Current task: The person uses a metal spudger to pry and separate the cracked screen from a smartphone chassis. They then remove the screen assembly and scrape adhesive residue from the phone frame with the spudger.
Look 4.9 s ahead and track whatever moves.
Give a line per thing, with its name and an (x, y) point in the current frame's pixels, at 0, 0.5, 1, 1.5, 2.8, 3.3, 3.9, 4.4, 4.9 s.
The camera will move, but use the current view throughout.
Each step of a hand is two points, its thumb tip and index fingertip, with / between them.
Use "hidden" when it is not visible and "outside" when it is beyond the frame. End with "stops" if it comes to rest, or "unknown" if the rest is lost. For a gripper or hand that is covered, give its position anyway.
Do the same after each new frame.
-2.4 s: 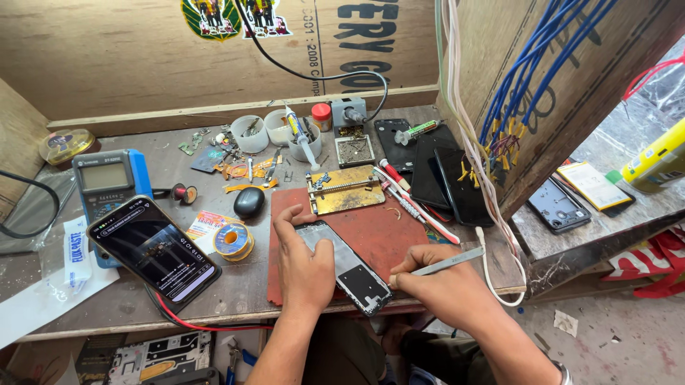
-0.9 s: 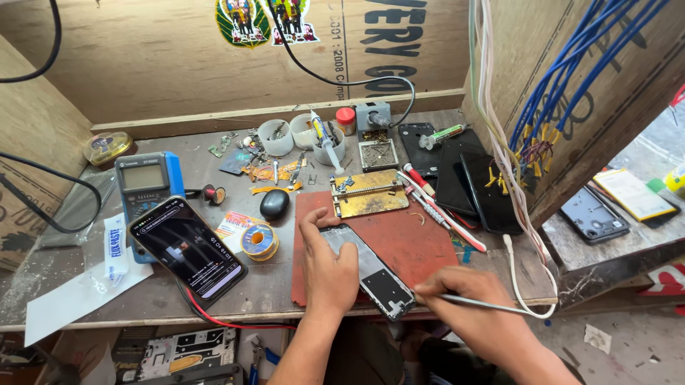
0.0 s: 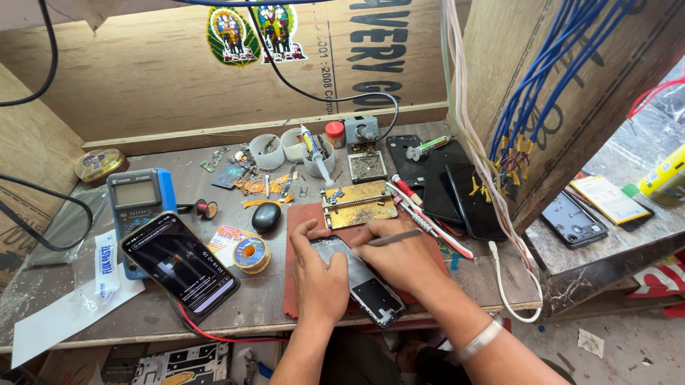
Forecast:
black and silver phone frame: (358, 280) (360, 279) (357, 277) (357, 286) (409, 304) (374, 305) (343, 276) (344, 291) (344, 287)
metal tweezers (spudger): (387, 240) (371, 228) (363, 225) (455, 247) (503, 326) (465, 340) (504, 336) (492, 328) (497, 297)
left hand: (334, 253)/(313, 222) (337, 251)/(315, 221) (336, 251)/(314, 221) (327, 257)/(311, 222) (371, 309)/(340, 257) (415, 341)/(348, 268) (378, 304)/(321, 242) (385, 313)/(340, 250) (385, 309)/(340, 252)
right hand: (361, 251)/(361, 247) (347, 239)/(348, 234) (338, 237)/(341, 231) (405, 245)/(408, 235) (438, 301)/(437, 289) (414, 314)/(416, 315) (447, 307)/(448, 303) (462, 281)/(437, 281) (470, 255)/(440, 260)

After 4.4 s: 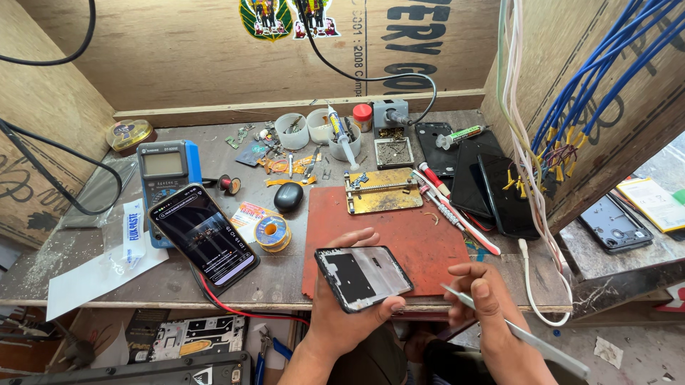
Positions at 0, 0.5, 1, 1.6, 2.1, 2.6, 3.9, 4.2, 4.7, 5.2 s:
black and silver phone frame: (364, 277) (363, 273) (365, 282) (364, 290) (364, 296) (360, 277) (358, 271) (357, 264) stops
metal tweezers (spudger): (514, 328) (523, 297) (491, 304) (481, 302) (477, 302) (464, 296) (471, 295) (461, 291) (466, 289) (465, 284)
left hand: (405, 303)/(362, 236) (404, 299)/(362, 237) (403, 310)/(361, 244) (401, 316)/(364, 248) (402, 321)/(369, 257) (396, 301)/(361, 238) (390, 295)/(362, 234) (388, 288)/(358, 231) stops
right hand: (485, 278)/(458, 275) (498, 251)/(463, 254) (453, 277)/(445, 271) (441, 286)/(438, 281) (431, 289)/(431, 291) (421, 282)/(423, 280) (427, 282)/(428, 284) (418, 278)/(421, 273) stops

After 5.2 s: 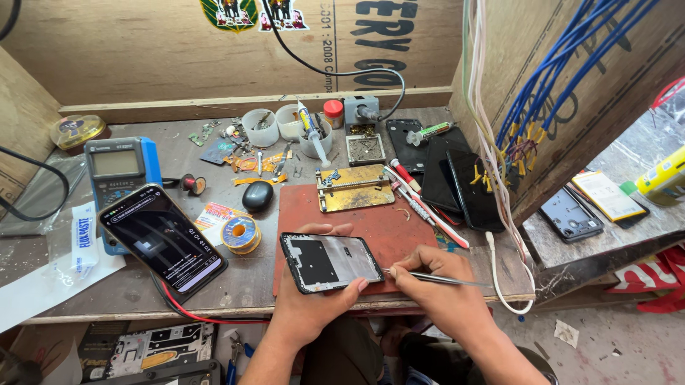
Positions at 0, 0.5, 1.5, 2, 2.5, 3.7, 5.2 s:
black and silver phone frame: (332, 262) (334, 260) (334, 258) (330, 260) (314, 252) (331, 262) (336, 261)
metal tweezers (spudger): (437, 278) (431, 277) (424, 268) (409, 250) (441, 244) (441, 316) (429, 330)
left hand: (364, 285)/(333, 230) (366, 282)/(333, 230) (365, 283)/(332, 230) (362, 283)/(329, 230) (326, 263)/(304, 207) (320, 240)/(309, 208) (322, 236)/(313, 216)
right hand: (393, 269)/(396, 271) (387, 264)/(394, 265) (383, 260)/(390, 260) (375, 248)/(380, 248) (398, 229)/(399, 222) (396, 303)/(400, 301) (390, 308)/(390, 297)

